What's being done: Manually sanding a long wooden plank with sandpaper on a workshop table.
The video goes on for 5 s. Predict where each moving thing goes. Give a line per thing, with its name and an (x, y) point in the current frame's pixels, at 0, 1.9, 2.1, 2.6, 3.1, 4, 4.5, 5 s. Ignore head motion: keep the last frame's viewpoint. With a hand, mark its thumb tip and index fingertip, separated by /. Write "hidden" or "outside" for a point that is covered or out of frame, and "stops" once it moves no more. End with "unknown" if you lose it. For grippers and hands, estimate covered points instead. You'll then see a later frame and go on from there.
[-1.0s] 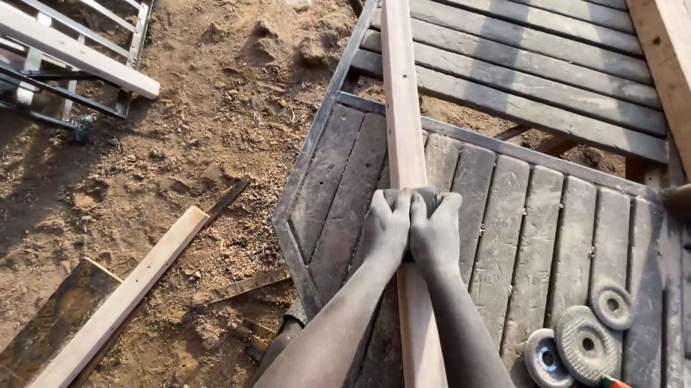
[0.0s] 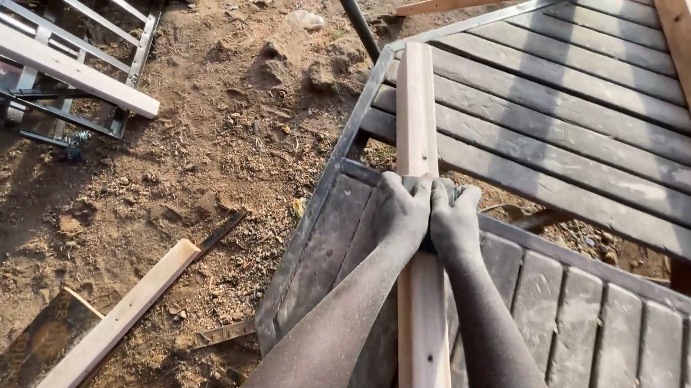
dark sandpaper piece: (429, 207) (435, 117) (431, 95) (426, 97) (425, 109) (428, 123) (429, 98) (427, 165)
left hand: (427, 175)/(404, 185) (424, 82)/(391, 72) (431, 60)/(398, 53) (423, 59)/(404, 72) (423, 74)/(406, 90) (430, 90)/(398, 89) (427, 61)/(402, 74) (419, 131)/(404, 149)
right hand: (437, 184)/(455, 196) (429, 98)/(428, 115) (441, 73)/(445, 88) (435, 73)/(445, 89) (431, 94)/(442, 113) (435, 100)/(444, 118) (433, 75)/(444, 94) (430, 143)/(439, 161)

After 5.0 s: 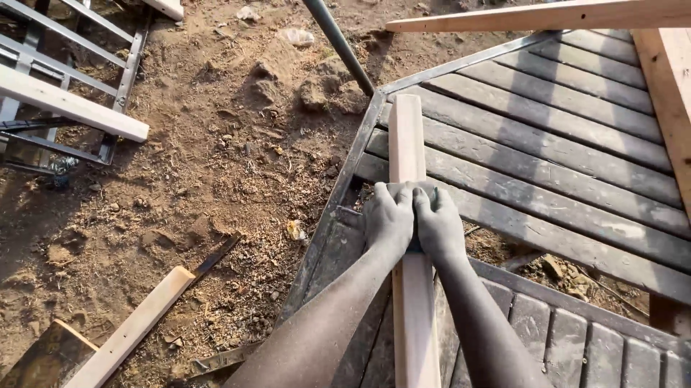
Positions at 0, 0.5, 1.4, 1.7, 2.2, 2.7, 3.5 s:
dark sandpaper piece: (415, 211) (411, 167) (416, 162) (424, 272) outside (435, 346) outside
left hand: (406, 183)/(392, 194) (398, 133)/(390, 146) (408, 130)/(394, 142) (415, 249)/(402, 255) outside (429, 321)/(401, 318) outside
right hand: (416, 189)/(426, 204) (404, 141)/(414, 156) (418, 140)/(420, 158) (424, 244)/(427, 264) outside (433, 308)/(433, 327) outside

